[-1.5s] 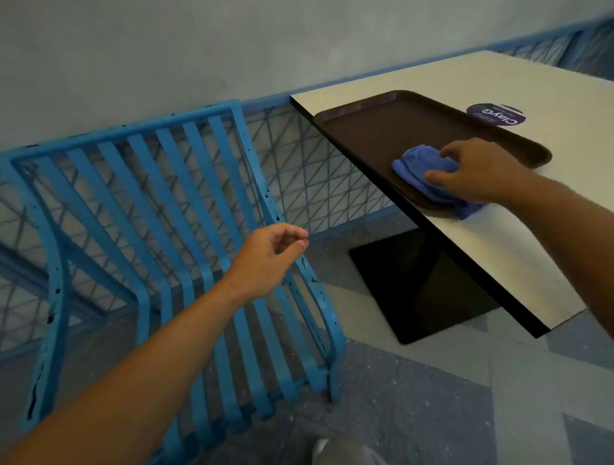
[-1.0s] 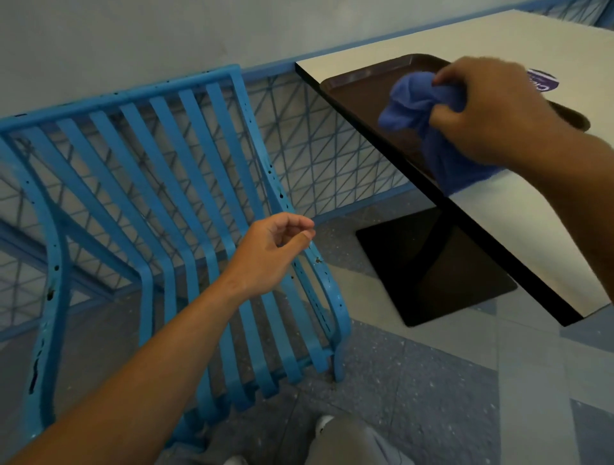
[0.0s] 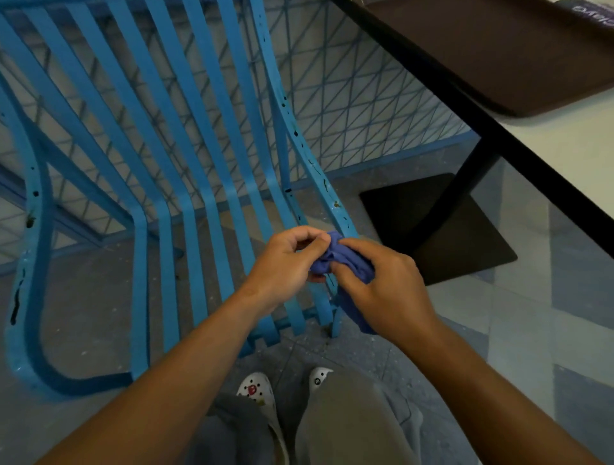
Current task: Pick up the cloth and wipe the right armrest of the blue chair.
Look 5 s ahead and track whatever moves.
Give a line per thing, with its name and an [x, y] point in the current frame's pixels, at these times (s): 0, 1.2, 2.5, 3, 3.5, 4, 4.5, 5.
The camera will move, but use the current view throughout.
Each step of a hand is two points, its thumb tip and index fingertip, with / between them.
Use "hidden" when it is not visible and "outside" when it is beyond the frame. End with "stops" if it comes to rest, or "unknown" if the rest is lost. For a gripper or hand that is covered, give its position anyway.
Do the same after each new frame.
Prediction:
blue-purple cloth: [347, 268] [362, 238] [355, 235] [362, 221] [368, 211] [368, 211] [353, 198] [349, 193]
left hand: [324, 235]/[333, 243] [334, 218]/[339, 222] [321, 195]/[324, 200] [319, 193]/[314, 191] [312, 198]/[309, 174] [309, 202]/[311, 175] [312, 197]/[313, 175] [300, 197]/[310, 174]
right hand: [335, 262]/[334, 245] [348, 217]/[355, 213] [341, 233]/[347, 224] [347, 215]/[349, 209] [357, 204]/[353, 194] [358, 189]/[356, 192] [341, 180]/[341, 181] [337, 176]/[338, 181]

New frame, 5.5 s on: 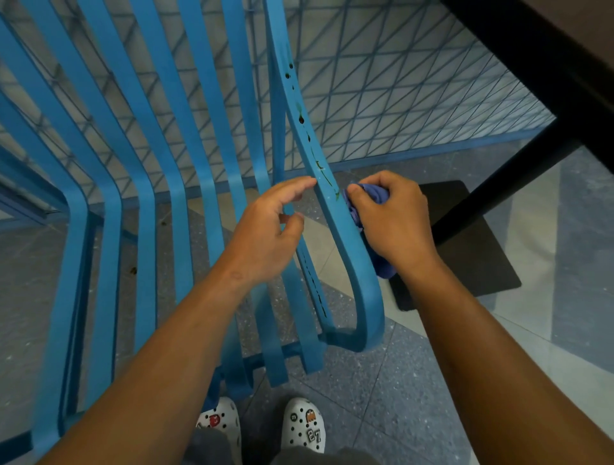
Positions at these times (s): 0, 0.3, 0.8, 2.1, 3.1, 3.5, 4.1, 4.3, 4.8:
blue-purple cloth: [368, 211] [363, 226] [363, 203] [336, 175] [334, 174] [322, 162] [300, 144] [314, 169] [312, 149]
left hand: [298, 211]/[313, 174] [310, 203]/[315, 172] [297, 197]/[307, 173] [293, 207]/[295, 171] [286, 205]/[286, 166] [296, 200]/[292, 169] [274, 187]/[277, 158] [281, 189]/[282, 159] [301, 193]/[289, 173]
right hand: [352, 183]/[355, 194] [336, 212]/[343, 220] [344, 170]/[350, 183] [317, 156]/[332, 158] [311, 166]/[332, 175] [332, 133]/[330, 148] [303, 140]/[292, 147] [313, 170]/[305, 166] [315, 145]/[302, 139]

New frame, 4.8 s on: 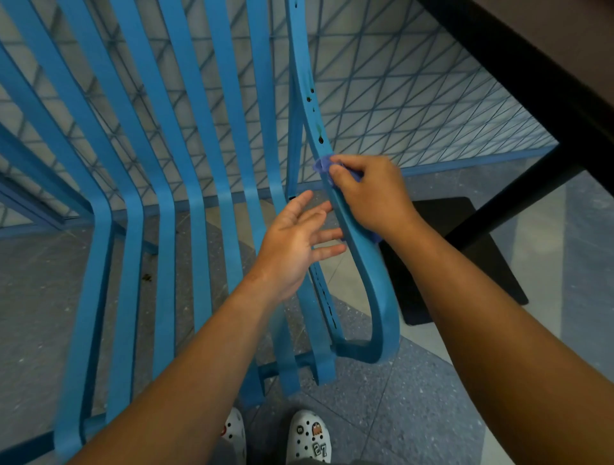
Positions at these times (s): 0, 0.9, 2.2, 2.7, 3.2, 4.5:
blue-purple cloth: [333, 169] [342, 186] [404, 304] [408, 316] [419, 350] [405, 368]
left hand: [323, 209]/[309, 189] [314, 206]/[324, 202] [352, 234]/[347, 222] [361, 268]/[350, 243] [383, 327]/[389, 328] [380, 343]/[379, 338]
right hand: [335, 165]/[323, 159] [345, 176]/[331, 176] [387, 295]/[383, 284] [391, 306]/[390, 295] [398, 347]/[403, 331] [380, 368]/[387, 354]

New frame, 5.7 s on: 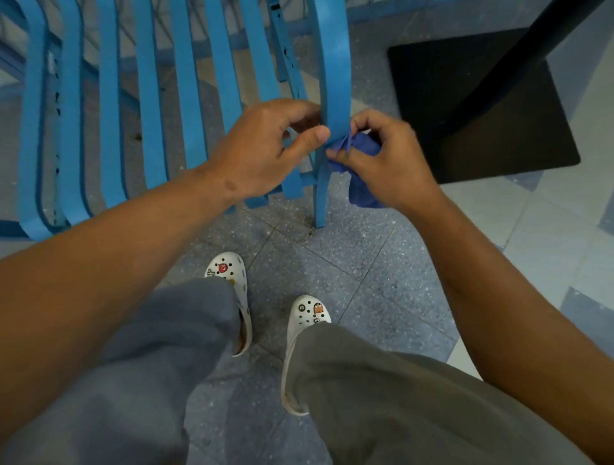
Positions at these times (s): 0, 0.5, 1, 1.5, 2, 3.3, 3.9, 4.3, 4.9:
blue-purple cloth: [357, 158] [355, 160] [349, 167] [338, 188] [335, 197] [341, 201] [338, 230] [329, 207] [331, 207]
left hand: [327, 126]/[325, 121] [327, 146]/[325, 130] [315, 181]/[310, 137] [313, 194]/[308, 137] [322, 168]/[311, 141] [323, 178]/[309, 145] [324, 177]/[310, 147] stops
right hand: [330, 148]/[345, 143] [323, 156]/[343, 147] [324, 168]/[340, 155] [321, 186]/[335, 179] [318, 194]/[332, 190] [324, 184]/[334, 184] [314, 209]/[330, 209] [314, 203]/[328, 199] [315, 198]/[329, 199]

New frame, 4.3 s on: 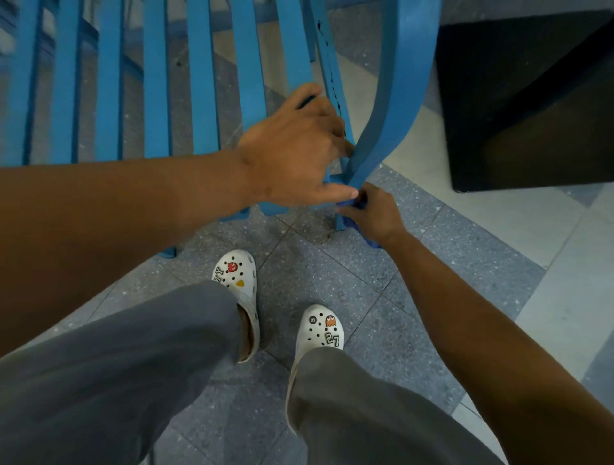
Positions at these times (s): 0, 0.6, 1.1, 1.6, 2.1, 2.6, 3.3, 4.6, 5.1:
blue-purple cloth: [355, 213] [357, 214] [359, 226] [353, 241] [364, 223] [357, 246] [366, 238] [358, 237] [351, 237]
left hand: [360, 189]/[347, 151] [359, 185]/[343, 151] [364, 179]/[343, 152] [364, 168]/[344, 154] [371, 169]/[345, 160] [366, 166]/[333, 160] stops
right hand: [338, 208]/[354, 204] [340, 203]/[356, 204] [343, 211]/[351, 214] [333, 220]/[350, 215] [350, 213]/[358, 201] [335, 227]/[350, 223] [335, 229]/[351, 226] [334, 225]/[350, 222] [344, 227]/[348, 228]

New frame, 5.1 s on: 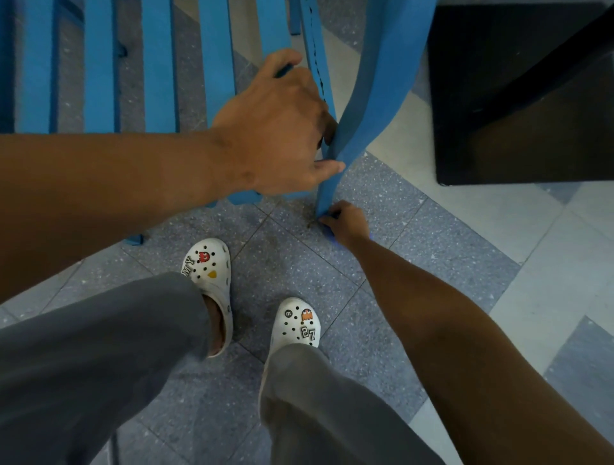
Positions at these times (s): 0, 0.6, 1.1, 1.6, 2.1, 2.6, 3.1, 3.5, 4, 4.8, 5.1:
blue-purple cloth: [332, 228] [334, 237] [339, 204] [368, 180] [427, 24] [410, 63] [375, 107] [309, 183] [193, 255] outside outside
blue slatted metal chair: [153, 19] [153, 19] [153, 19] [153, 19] [153, 19] [153, 19] outside outside outside outside outside
left hand: [347, 157]/[312, 146] [345, 156]/[309, 146] [374, 148]/[327, 150] [361, 13]/[366, 37] outside outside outside outside outside unknown
right hand: [325, 218]/[329, 219] [326, 221]/[329, 217] [329, 187]/[343, 186] [358, 154]/[374, 155] outside outside outside outside/[298, 58] [88, 63]/[167, 127] outside outside

